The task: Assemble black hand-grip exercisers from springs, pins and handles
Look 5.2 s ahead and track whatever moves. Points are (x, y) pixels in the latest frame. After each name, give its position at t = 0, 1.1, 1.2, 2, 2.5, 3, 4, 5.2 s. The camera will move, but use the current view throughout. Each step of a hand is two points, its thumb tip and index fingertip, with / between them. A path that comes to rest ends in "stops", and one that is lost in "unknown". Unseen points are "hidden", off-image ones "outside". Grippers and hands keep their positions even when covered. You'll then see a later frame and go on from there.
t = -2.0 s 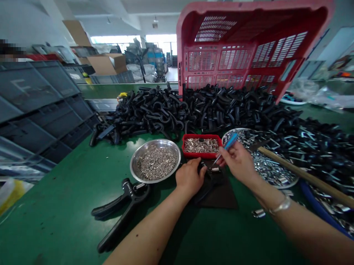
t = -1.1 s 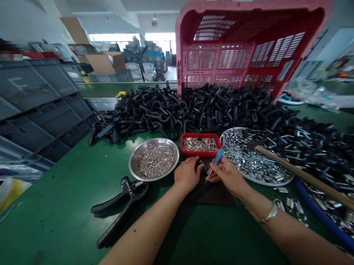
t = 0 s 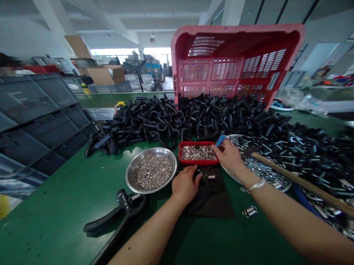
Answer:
blue-handled screwdriver: (218, 143) (210, 144) stops
black hand-grip exerciser: (204, 188) (197, 201) (197, 201) (206, 188) (206, 187) (206, 188) (206, 187) (203, 191)
left hand: (200, 173)/(197, 165) (157, 165)/(159, 166) (158, 165)/(160, 165) (202, 178)/(202, 178) (203, 177)/(202, 177) (203, 177)/(202, 177) (207, 171)/(205, 175) (207, 174)/(207, 179)

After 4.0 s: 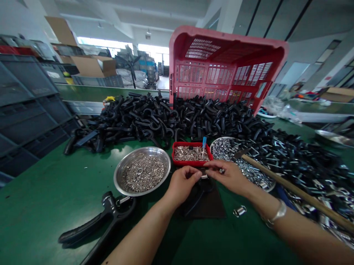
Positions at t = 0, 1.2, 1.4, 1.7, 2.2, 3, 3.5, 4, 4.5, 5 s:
left hand: (201, 172)/(200, 176) (202, 175)/(201, 180) (202, 177)/(202, 180) (200, 180)/(202, 183) (188, 176)/(188, 175) (189, 176)/(189, 174) (189, 174)/(190, 174) (189, 175)/(190, 175) (197, 178)/(200, 165) (205, 182)/(217, 169)
right hand: (206, 171)/(204, 170) (204, 177)/(200, 176) (205, 180)/(200, 178) (205, 181)/(201, 183) (202, 184)/(199, 182) (204, 182)/(201, 182) (206, 178)/(202, 181) (201, 177)/(202, 181) (206, 183)/(204, 182) (211, 189)/(204, 185)

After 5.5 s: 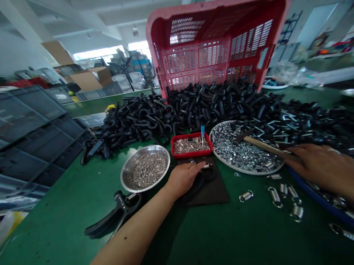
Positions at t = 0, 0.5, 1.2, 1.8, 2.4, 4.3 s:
left hand: (198, 172)/(205, 163) (198, 172)/(201, 170) (201, 168)/(201, 167) (199, 168)/(200, 169) (199, 168)/(202, 168) (201, 171)/(201, 171)

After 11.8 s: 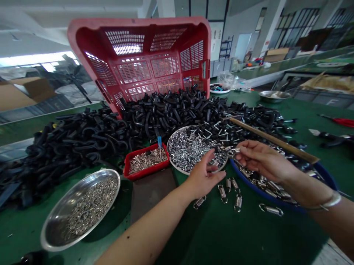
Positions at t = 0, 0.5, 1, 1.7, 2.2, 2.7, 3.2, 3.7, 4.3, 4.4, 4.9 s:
steel coil spring: (233, 152) (232, 157) (228, 162) (220, 163) (170, 181) (169, 181) (170, 187) (182, 180) (185, 178) (184, 179) (189, 172)
small metal spring fitting: hidden hidden (202, 157) (193, 163) (168, 184) (165, 186) (173, 186) (180, 187) (184, 185) (183, 186) (186, 180)
black plastic grip handle: hidden hidden hidden hidden hidden hidden hidden hidden (151, 139) (151, 137) (157, 169)
left hand: (226, 175)/(215, 149) (197, 165)/(200, 161) (203, 162)/(204, 157) (194, 156)/(195, 159) (169, 187)/(171, 177) (169, 188)/(167, 182) (171, 193)/(171, 180) (136, 143)/(130, 142) (158, 145)/(156, 141) (153, 142)/(152, 138) (149, 178)/(155, 168)
right hand: (241, 148)/(239, 148) (232, 156)/(231, 154) (230, 159)/(228, 158) (219, 161)/(217, 159) (165, 180)/(169, 178) (166, 180)/(169, 178) (169, 190)/(165, 183) (181, 181)/(180, 173) (185, 181)/(180, 173) (185, 181)/(180, 173) (187, 171)/(186, 164)

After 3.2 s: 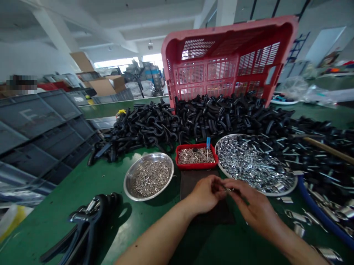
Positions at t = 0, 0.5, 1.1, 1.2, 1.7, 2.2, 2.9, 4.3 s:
steel coil spring: (227, 190) (242, 189) (244, 187) (243, 189) (252, 184) (251, 184) (235, 186) (211, 174)
small metal spring fitting: (230, 191) (239, 194) (243, 194) (242, 195) (247, 190) (247, 192) hidden hidden
black plastic grip handle: hidden hidden (199, 138) (199, 137) (211, 168) (212, 183) (225, 204) (210, 194)
left hand: (227, 196)/(226, 184) (186, 138)/(181, 137) (204, 145)/(203, 142) (201, 142)/(199, 138) (205, 174)/(208, 167) (214, 191)/(209, 185) (234, 203)/(235, 199) (208, 174)/(217, 180)
right hand: (231, 193)/(225, 185) (242, 189)/(237, 180) (244, 191)/(237, 180) (244, 191)/(238, 181) (251, 182)/(247, 173) (250, 184)/(247, 175) (237, 189)/(229, 178) (230, 159)/(230, 160)

